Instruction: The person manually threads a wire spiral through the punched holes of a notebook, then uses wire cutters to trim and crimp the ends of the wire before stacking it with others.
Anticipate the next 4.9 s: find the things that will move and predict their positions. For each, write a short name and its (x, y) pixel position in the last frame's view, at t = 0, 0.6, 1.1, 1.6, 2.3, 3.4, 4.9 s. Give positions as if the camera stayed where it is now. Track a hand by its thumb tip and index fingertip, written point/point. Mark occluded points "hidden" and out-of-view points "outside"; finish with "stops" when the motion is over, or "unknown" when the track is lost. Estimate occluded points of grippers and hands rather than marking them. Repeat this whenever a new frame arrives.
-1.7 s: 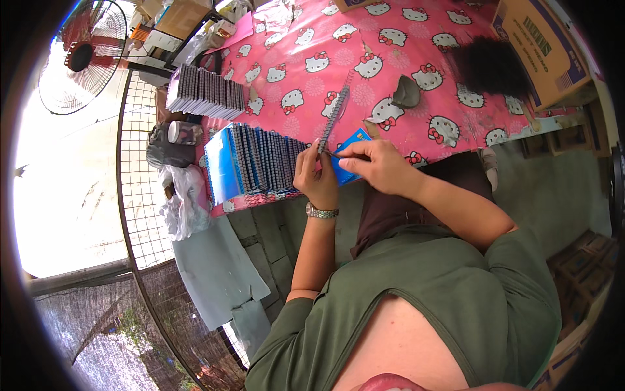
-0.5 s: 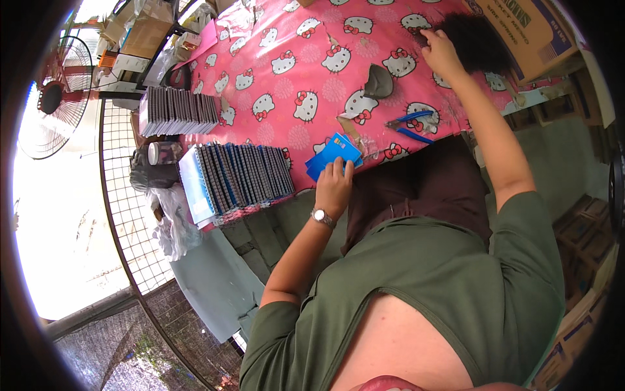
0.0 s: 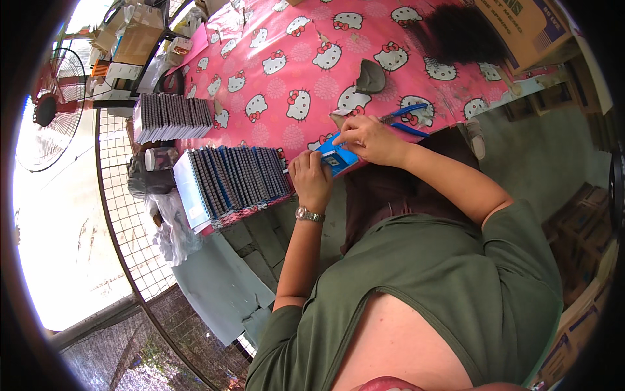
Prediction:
blue spiral notebook: (330, 156) (325, 164) (324, 168) (323, 164) (333, 161) (343, 165) (329, 135)
blue-handled wire cutters: (402, 118) (402, 118) (402, 118) (402, 118) (402, 118) (402, 118) (337, 161)
gray curved shard: (370, 77) (370, 77) (370, 77) (356, 140) (343, 138) (343, 153) (355, 91)
black wire spiral: (344, 149) (342, 160) (344, 164) (336, 165) (334, 162) (345, 166) (322, 133)
left hand: (323, 163)/(318, 153) (332, 168)/(324, 159) (338, 169)/(333, 161) (338, 169)/(329, 159) (325, 166)/(317, 157) (331, 170)/(323, 160) (313, 154)/(307, 151)
right hand: (348, 148)/(338, 144) (349, 162)/(339, 155) (347, 141)/(333, 121) (354, 161)/(341, 157) (337, 159)/(328, 153) (336, 163)/(330, 157) (353, 171)/(339, 148)

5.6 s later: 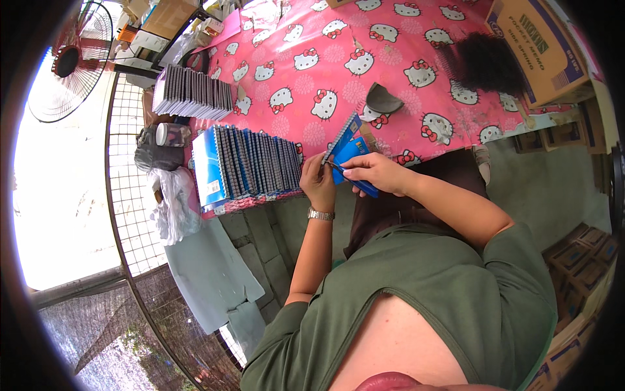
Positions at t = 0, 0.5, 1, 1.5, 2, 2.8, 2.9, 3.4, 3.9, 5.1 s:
blue spiral notebook: (343, 138) (202, 168) stops
blue spiral notebook: (353, 153) (353, 153) (356, 158) (340, 156) (330, 162) (333, 163) (334, 163) (337, 163) (336, 165) (346, 161)
blue-handled wire cutters: (350, 177) (421, 140) stops
gray curved shard: (383, 100) (383, 100) (383, 100) (383, 100) (383, 100) (383, 100) (383, 100) (383, 100) (385, 97) (355, 147)
black wire spiral: (340, 136) (221, 162) stops
black wire spiral: hidden hidden hidden (443, 57) (357, 153) (364, 157) (364, 157) (374, 157) (367, 162) (366, 162)
black wire spiral: hidden hidden hidden hidden (401, 81) (401, 81) (401, 81) (420, 78) hidden hidden
left hand: (326, 159)/(324, 153) (181, 192)/(177, 190) (355, 177)/(344, 163) (344, 165)/(342, 154) (350, 155)/(346, 146) (354, 162)/(351, 151) (356, 163)/(353, 152) (357, 164)/(354, 158) (355, 168)/(348, 159) (336, 168)/(329, 158)
right hand: (350, 184)/(342, 168) (427, 114)/(428, 98) (448, 67)/(452, 59) (444, 64)/(444, 55) (359, 163)/(358, 138) (368, 156)/(359, 148) (365, 154)/(357, 146) (409, 88)/(409, 81) (374, 115)/(367, 89) (351, 156)/(341, 154)

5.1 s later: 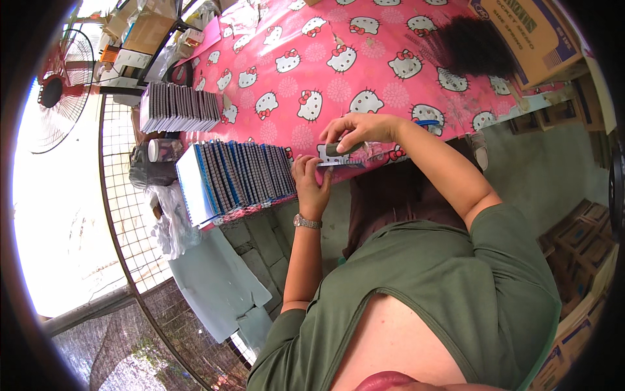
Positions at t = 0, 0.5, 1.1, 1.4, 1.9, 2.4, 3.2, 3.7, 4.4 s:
blue spiral notebook: (336, 162) (343, 168) (348, 169) (347, 169) (342, 162) (334, 155) (328, 142) stops
blue-handled wire cutters: (422, 124) (422, 124) (422, 124) (422, 124) (422, 124) (382, 157) (293, 247) (298, 219) (284, 217)
gray curved shard: (343, 148) (351, 163) (343, 161) (332, 162) (377, 85) (386, 76) stops
black wire spiral: (357, 160) (356, 168) (352, 170) (351, 170) (343, 156) (333, 151) (321, 137) (321, 140) (327, 139)
left hand: (327, 169)/(320, 159) (339, 174)/(331, 163) (336, 174)/(326, 159) (334, 171)/(312, 152) (327, 168)/(319, 159) (331, 169)/(322, 167) (327, 154)/(320, 156) (322, 159)/(316, 158) (325, 164)/(319, 156)
right hand: (340, 157)/(330, 155) (356, 172)/(340, 165) (347, 167)/(333, 160) (338, 166)/(323, 160) (374, 95)/(365, 74) (410, 153)/(403, 119) (347, 173)/(338, 150) (345, 169)/(335, 148) (343, 174)/(333, 156)

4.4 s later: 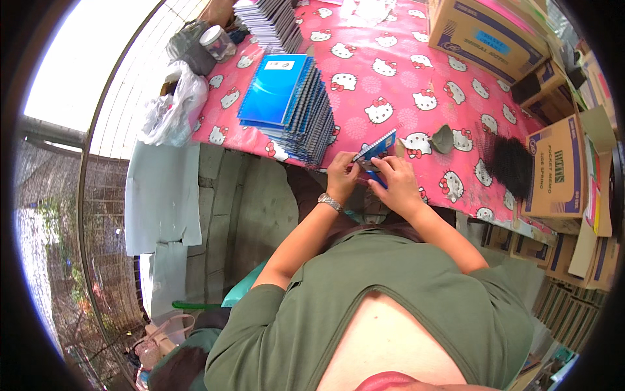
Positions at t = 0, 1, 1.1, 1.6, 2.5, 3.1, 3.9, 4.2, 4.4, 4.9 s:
blue spiral notebook: (375, 149) (278, 85) stops
blue-handled wire cutters: (374, 172) (385, 89) (385, 87) (318, 104) (305, 120) (316, 112) (315, 122) (312, 126) (325, 117) (315, 123)
black wire spiral: (374, 145) (295, 91) (296, 90) (301, 86) stops
left hand: (356, 162)/(357, 152) (277, 66)/(281, 36) (271, 74)/(273, 45) (254, 121)/(250, 126) (276, 140)/(277, 144) (280, 133)/(282, 136) (293, 138)/(287, 140) (289, 137)/(286, 141) (286, 137)/(284, 141) (283, 139)/(283, 141)
right hand: (373, 178)/(375, 160) (381, 100)/(383, 86) (380, 98)/(383, 84) (328, 114)/(320, 89) (322, 112)/(322, 107) (330, 120)/(325, 96) (331, 114)/(330, 108) (329, 116)/(331, 113) (336, 112)/(332, 103) (332, 115)/(332, 112)

